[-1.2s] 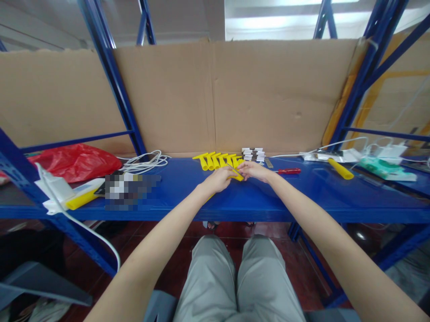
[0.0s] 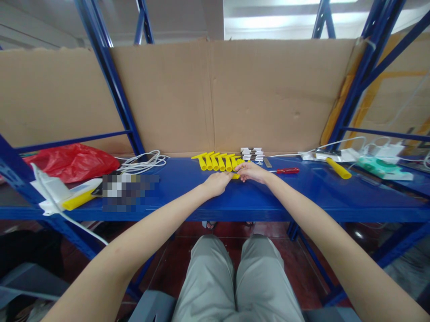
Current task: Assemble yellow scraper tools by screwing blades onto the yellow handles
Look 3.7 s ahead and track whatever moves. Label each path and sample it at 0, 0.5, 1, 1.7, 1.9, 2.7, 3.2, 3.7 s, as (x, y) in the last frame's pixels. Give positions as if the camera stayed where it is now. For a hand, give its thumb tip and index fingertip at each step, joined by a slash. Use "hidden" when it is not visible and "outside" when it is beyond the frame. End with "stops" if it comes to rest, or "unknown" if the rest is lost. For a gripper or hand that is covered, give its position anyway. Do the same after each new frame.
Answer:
yellow scraper handle: (230, 178) (218, 180) (223, 185) (225, 187) stops
left hand: (225, 182)/(234, 177) (228, 166)/(227, 160) (233, 175)/(232, 170) (235, 177)/(234, 172) (235, 177)/(234, 173) (236, 178)/(237, 177) stops
right hand: (237, 175)/(235, 170) (264, 162)/(259, 159) (263, 166)/(258, 165) (263, 167)/(261, 168) (262, 168)/(260, 168) (247, 163)/(247, 164) (237, 166)/(239, 167) (233, 170)/(236, 172)

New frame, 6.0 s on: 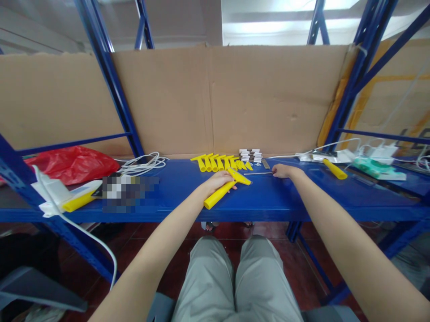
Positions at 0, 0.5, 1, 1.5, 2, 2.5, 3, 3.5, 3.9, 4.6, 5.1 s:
yellow scraper handle: (224, 190) (224, 190) (224, 190) (223, 190) (224, 190) (223, 190) (223, 190) (223, 189) (223, 188) (218, 180) (214, 176)
red-handled screwdriver: hidden (278, 173) (278, 169) (272, 168) (270, 168) (271, 168) (269, 168) (269, 167) (270, 166) (267, 164) (262, 166)
left hand: (234, 180)/(236, 178) (234, 179)/(237, 178) (235, 180)/(236, 178) (234, 179)/(236, 178) (235, 179)/(236, 179) (235, 179)/(237, 179) (235, 180)/(236, 178) (235, 179)/(234, 177) (235, 177)/(233, 171) (225, 167)/(228, 159) (219, 162)/(222, 155)

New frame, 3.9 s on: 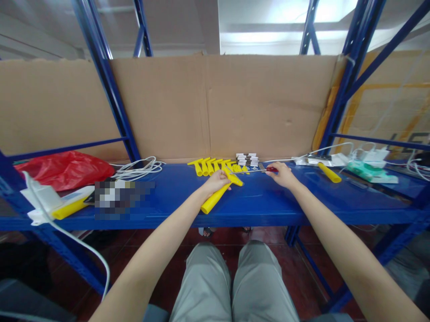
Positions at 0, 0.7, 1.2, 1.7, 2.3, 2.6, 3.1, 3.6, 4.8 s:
yellow scraper handle: (219, 192) (214, 184) (210, 180) (210, 181) (206, 183) (205, 184) (205, 186) stops
red-handled screwdriver: (265, 170) (262, 168) (257, 170) (258, 173) (256, 175) (254, 174) (253, 176) stops
left hand: (232, 181)/(230, 175) (221, 171)/(224, 164) (215, 166)/(218, 159) (216, 169)/(219, 162) (214, 172)/(217, 164) (213, 172)/(216, 165) (212, 174)/(215, 167) stops
right hand: (266, 171)/(265, 169) (263, 171)/(262, 170) (257, 172)/(257, 173) (261, 176)/(260, 173) (257, 178)/(258, 174) (256, 177)/(256, 176) (255, 179)/(256, 178) (255, 181)/(256, 177) (254, 180)/(254, 180)

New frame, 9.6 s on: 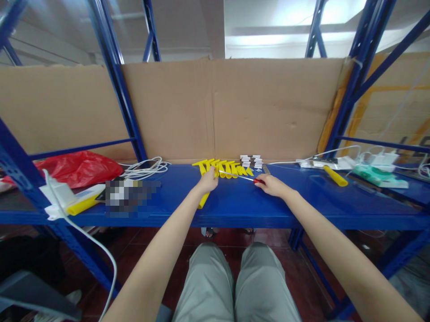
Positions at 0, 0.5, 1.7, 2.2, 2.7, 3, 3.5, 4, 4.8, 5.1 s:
yellow scraper handle: (208, 189) (207, 189) (225, 192) stops
red-handled screwdriver: (254, 181) (254, 180) (279, 179) (278, 178) (282, 180) (280, 179) (279, 176) (276, 174) stops
black and white card sleeve: hidden hidden hidden hidden hidden hidden hidden hidden (250, 158) (252, 148)
left hand: (215, 178)/(217, 170) (215, 178)/(217, 171) (229, 185)/(227, 175) (229, 176)/(223, 172) (206, 173)/(206, 169) (207, 175)/(208, 171) (207, 176)/(208, 170) (211, 176)/(212, 167) stops
right hand: (255, 182)/(253, 183) (255, 182)/(254, 185) (286, 180)/(281, 177) (285, 178)/(278, 174) (278, 178)/(271, 173) (283, 178)/(278, 171) (286, 176)/(280, 175) (269, 163)/(271, 163) (250, 156)/(257, 157) (256, 147)/(260, 146)

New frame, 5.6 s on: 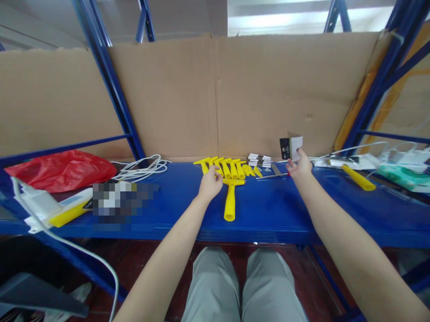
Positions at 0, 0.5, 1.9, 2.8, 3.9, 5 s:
yellow scraper handle: (230, 198) (232, 199) (242, 172) (257, 184) (258, 188) (263, 195)
black and white card sleeve: (291, 148) (292, 156) (252, 171) (251, 168) (248, 166) (245, 174)
left hand: (219, 177)/(221, 170) (236, 188)/(226, 194) (231, 158)/(232, 161) (242, 166)/(242, 162) (238, 163)/(242, 166) (240, 173)/(238, 168)
right hand: (296, 149)/(293, 150) (301, 163)/(295, 159) (263, 172)/(263, 172) (263, 172)/(264, 171) (256, 165)/(259, 165) (252, 169)/(254, 166)

